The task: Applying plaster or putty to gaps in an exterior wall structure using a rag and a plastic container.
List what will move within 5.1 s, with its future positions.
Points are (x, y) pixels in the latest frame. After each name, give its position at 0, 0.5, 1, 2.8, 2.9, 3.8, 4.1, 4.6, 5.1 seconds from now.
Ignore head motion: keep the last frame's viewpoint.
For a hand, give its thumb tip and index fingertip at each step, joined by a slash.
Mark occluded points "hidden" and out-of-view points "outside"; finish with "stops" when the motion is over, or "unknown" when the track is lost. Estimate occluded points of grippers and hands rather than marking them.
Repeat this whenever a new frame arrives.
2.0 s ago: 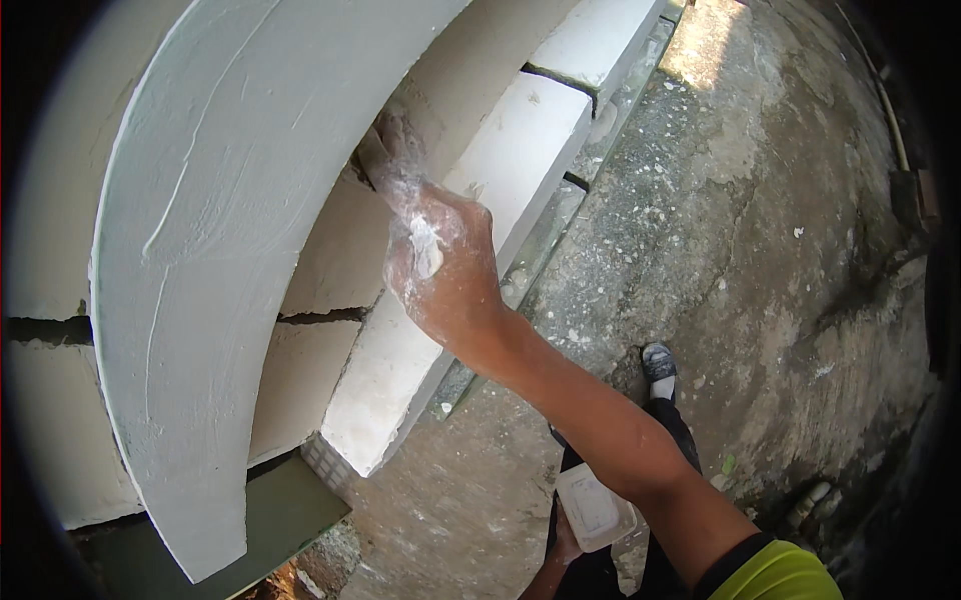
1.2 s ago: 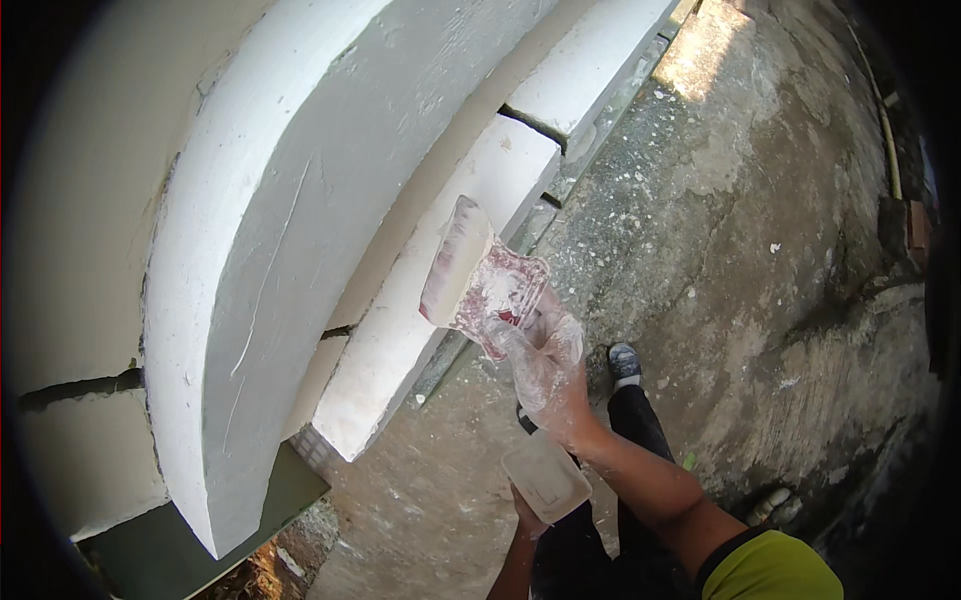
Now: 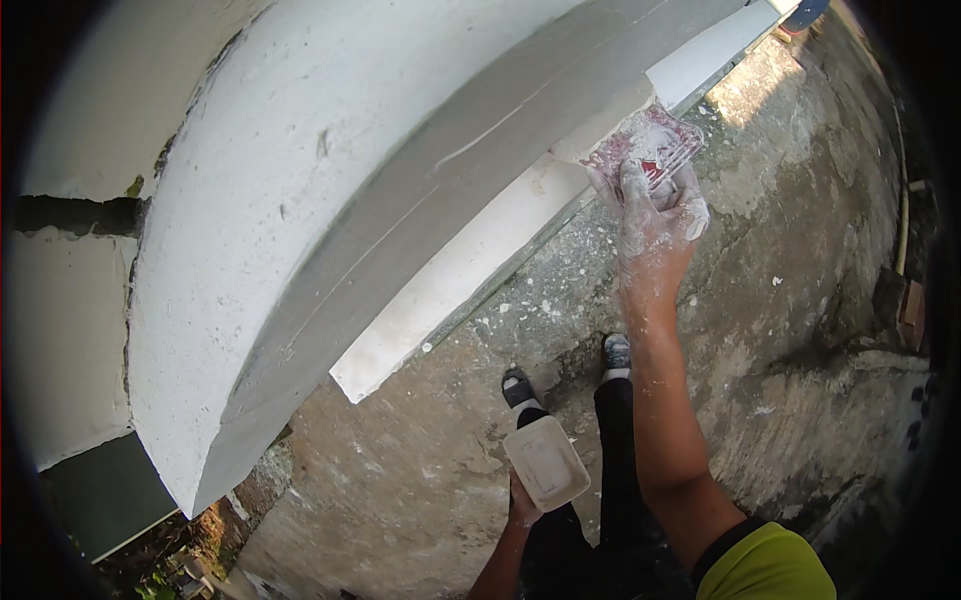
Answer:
red plastic putty scraper: (631, 147) (565, 183) (619, 140) (618, 135) (614, 146) (537, 212) (629, 128) (691, 59) (529, 127)
rectangular plastic container: (547, 463) (546, 463) (559, 457) (577, 448) (575, 450) (565, 453) (561, 455) (549, 451) (537, 473)
left hand: (508, 465)/(535, 449) (507, 463)/(535, 447) (521, 460)/(547, 444) (536, 449)/(563, 436) (535, 450)/(561, 437) (528, 453)/(554, 440) (526, 452)/(552, 441) (514, 445)/(541, 437) (503, 455)/(528, 449)
right hand: (622, 172)/(634, 147) (614, 208)/(581, 181) (662, 157)/(619, 130) (683, 165)/(654, 139) (685, 172)/(655, 145) (597, 214)/(543, 198) (662, 145)/(629, 116) (684, 107)/(698, 73) (528, 216)/(579, 140)

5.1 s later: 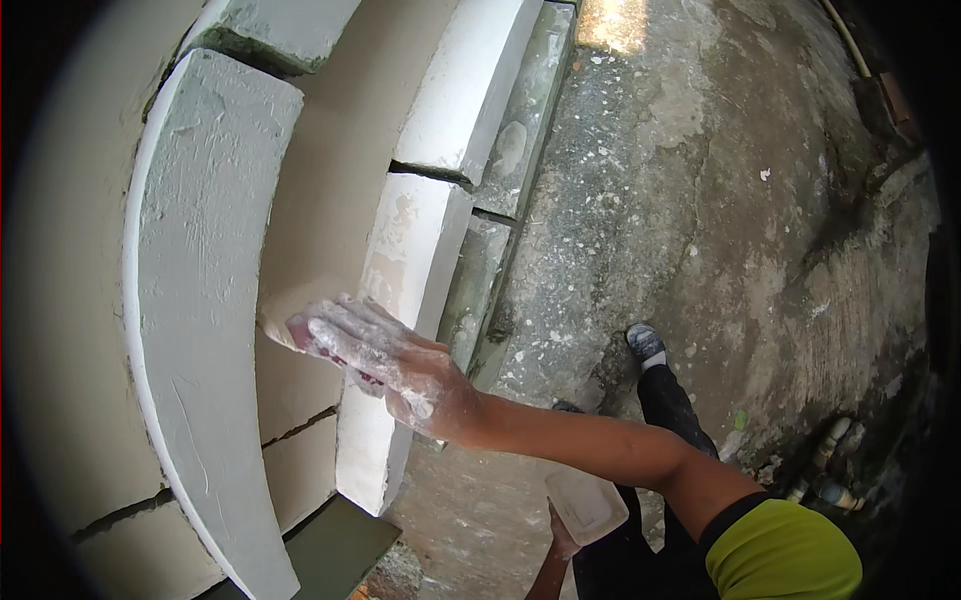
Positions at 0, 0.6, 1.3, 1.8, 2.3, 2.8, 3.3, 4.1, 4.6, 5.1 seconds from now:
red plastic putty scraper: (308, 330) (462, 82) outside (670, 210) (820, 302) (778, 585) outside hidden hidden hidden
rectangular plastic container: (587, 504) (604, 473) (623, 454) (632, 458) (647, 474) (693, 561) outside (821, 555) (824, 536) (819, 518)
left hand: (546, 501)/(573, 484) (564, 482)/(600, 453) (586, 462)/(622, 430) (589, 473)/(617, 440) (593, 507)/(629, 457) outside/(673, 547) outside outside/(804, 545) (783, 593)/(809, 525) (787, 574)/(798, 510)
right hand: (371, 371)/(326, 332) (479, 150)/(470, 100) outside (693, 235)/(678, 211) (842, 301)/(830, 276) (805, 575)/(807, 556) outside unknown

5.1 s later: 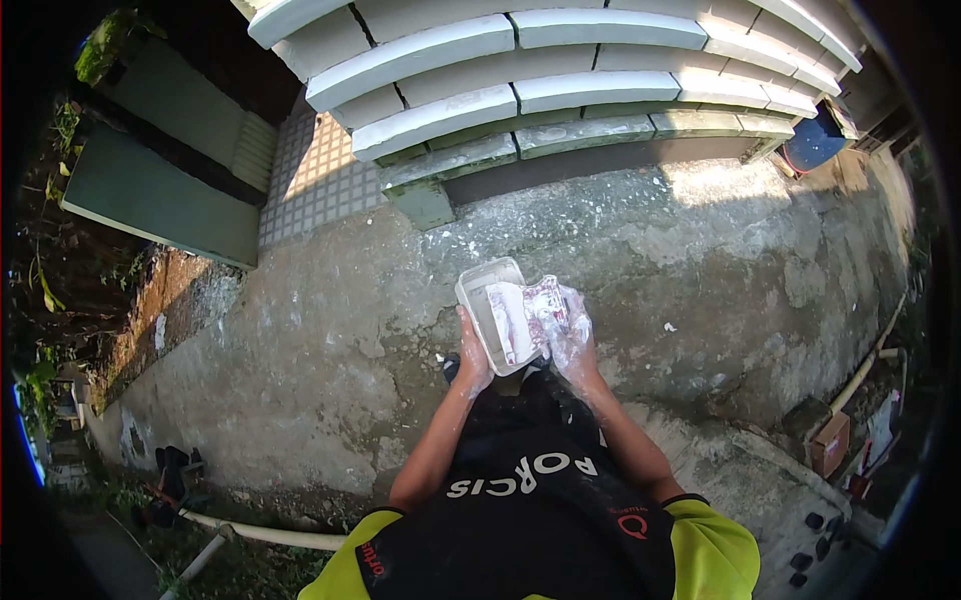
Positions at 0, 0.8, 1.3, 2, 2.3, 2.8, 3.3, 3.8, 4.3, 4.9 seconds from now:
red plastic putty scraper: (527, 316) (613, 274) (575, 191) (601, 60) (605, 56) (557, 51) (567, 48) (544, 57) (509, 65) (590, 255)
rectangular plastic container: (499, 315) (482, 300) (462, 263) (494, 300) (506, 294) (501, 284) (498, 271) (506, 266) (516, 253) (486, 234)
left hand: (459, 308)/(493, 298) (443, 297)/(472, 282) (441, 247)/(470, 252) (484, 264)/(493, 293) (493, 259)/(504, 290) (486, 252)/(501, 287) (486, 243)/(505, 281) (495, 242)/(519, 280) (498, 232)/(537, 257) (446, 221)/(474, 221)
right hand: (545, 312)/(547, 290) (627, 285)/(633, 271) (590, 186)/(591, 180) (604, 59)/(619, 59) (612, 59)/(628, 56) (545, 66)/(551, 50) (554, 63)/(563, 46) (534, 74)/(539, 53) (512, 84)/(508, 60) (597, 265)/(595, 257)

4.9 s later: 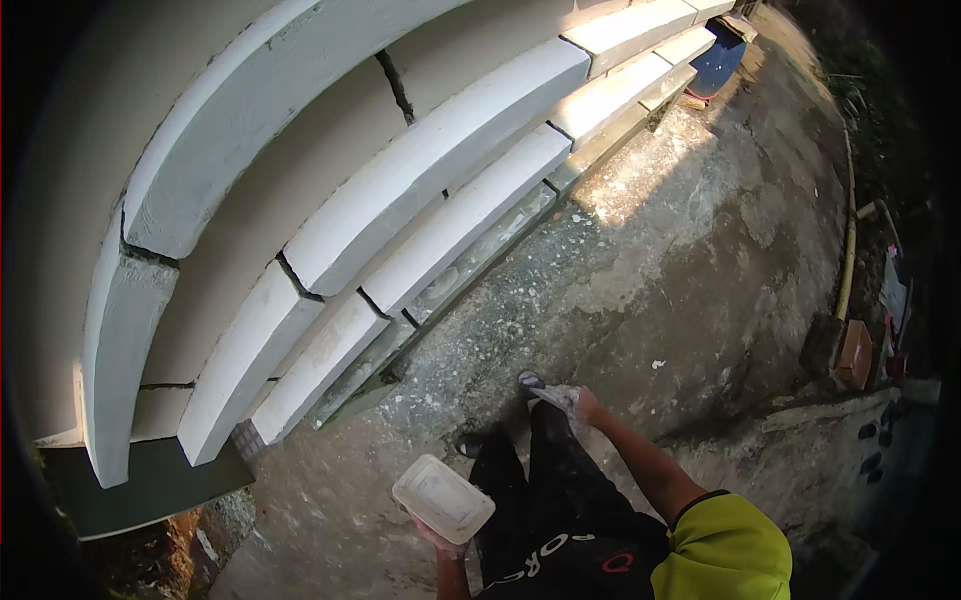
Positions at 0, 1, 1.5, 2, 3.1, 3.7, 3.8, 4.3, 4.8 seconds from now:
red plastic putty scraper: (553, 396) (559, 463) (525, 421) (356, 340) (367, 323) (363, 345) (353, 379) (285, 400) (335, 344)
rectangular plastic container: (443, 499) outside outside (348, 593) (293, 552) (300, 539) stops
left hand: (401, 516)/(424, 485) outside outside outside/(333, 588) (273, 560)/(280, 540) (276, 548)/(285, 526) (274, 553)/(282, 531) stops
right hand: (564, 405)/(558, 395) (558, 470)/(563, 455) (527, 439)/(525, 427) (373, 370)/(363, 354) (379, 336)/(376, 330) (370, 363)/(370, 355) (363, 378)/(363, 368) (285, 400)/(285, 384) (341, 354)/(348, 331)

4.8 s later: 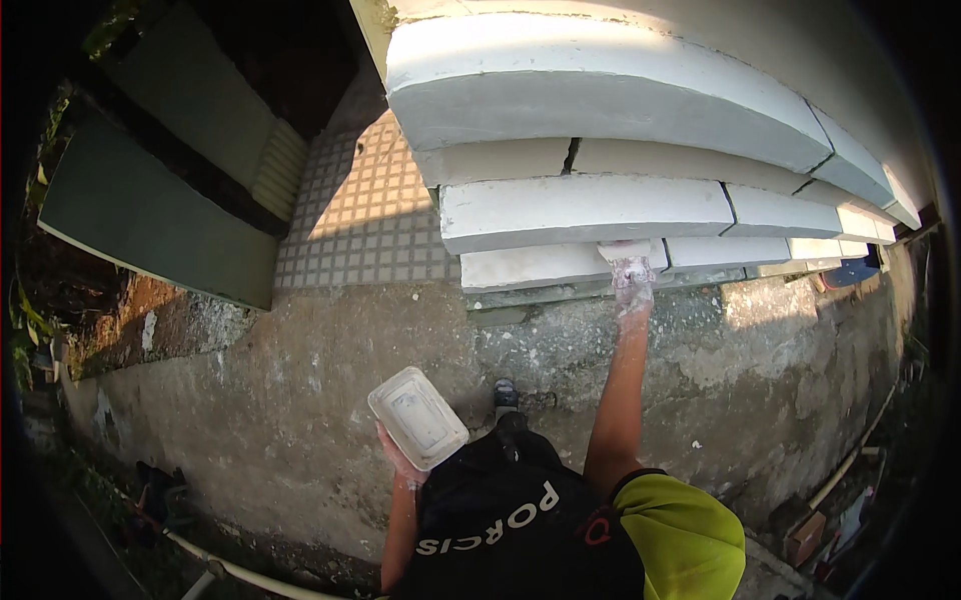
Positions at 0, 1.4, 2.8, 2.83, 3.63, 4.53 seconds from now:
red plastic putty scraper: (626, 256) (412, 293) (498, 176) (503, 172) (509, 83) (451, 65)
rectangular plastic container: (417, 418) (273, 294) (425, 103) (430, 105) (459, 115) (463, 62)
left hand: (375, 419)/(405, 394) (246, 294)/(269, 283) (417, 99)/(416, 103) (422, 101)/(420, 106) (452, 110)/(449, 109) (450, 64)/(454, 68)
right hand: (636, 268)/(639, 256) (419, 287)/(421, 284) (494, 177)/(504, 182) (500, 172)/(510, 178) (511, 83)/(516, 86) (515, 65)/(515, 69)

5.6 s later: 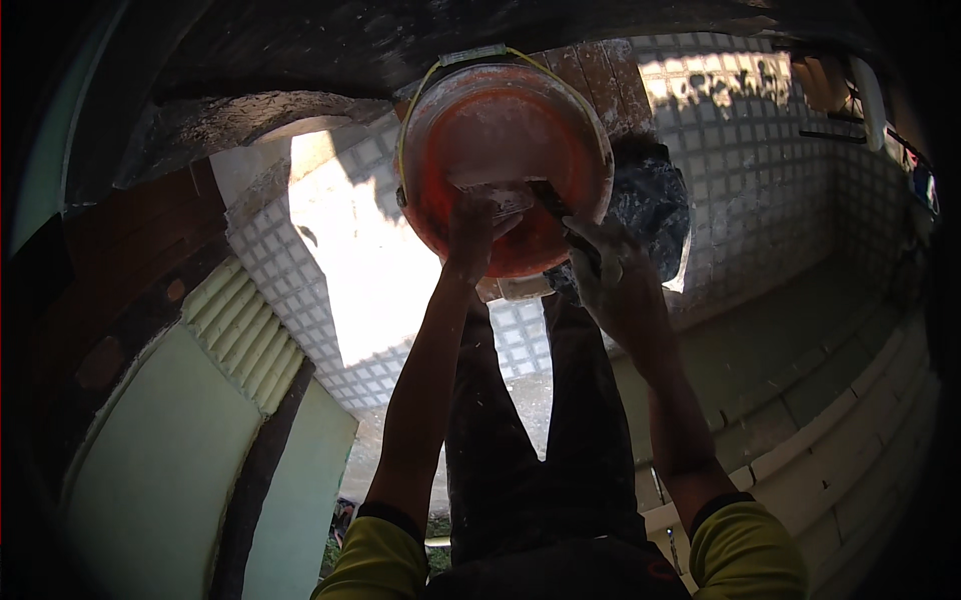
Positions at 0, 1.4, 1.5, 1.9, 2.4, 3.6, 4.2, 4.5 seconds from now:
red plastic putty scraper: (493, 195) (483, 179) (486, 175) (486, 174) (487, 165) (494, 175) (496, 170) (491, 165)
small dark brush: (559, 210) (508, 194) (510, 204) (504, 203) (512, 167) (506, 167) (511, 201) (516, 200)
left hand: (493, 203)/(494, 185) (497, 198)/(499, 190) (496, 197)/(501, 191) (499, 200)/(505, 195) (505, 194)/(510, 182) (524, 210)/(523, 199) (505, 201)/(506, 193) (499, 198)/(502, 188)
right hand: (582, 247)/(581, 227) (525, 215)/(524, 199) (522, 229)/(520, 211) (518, 226)/(518, 212) (520, 198)/(524, 184) (520, 188)/(520, 182) (528, 222)/(528, 212) (534, 223)/(535, 210)

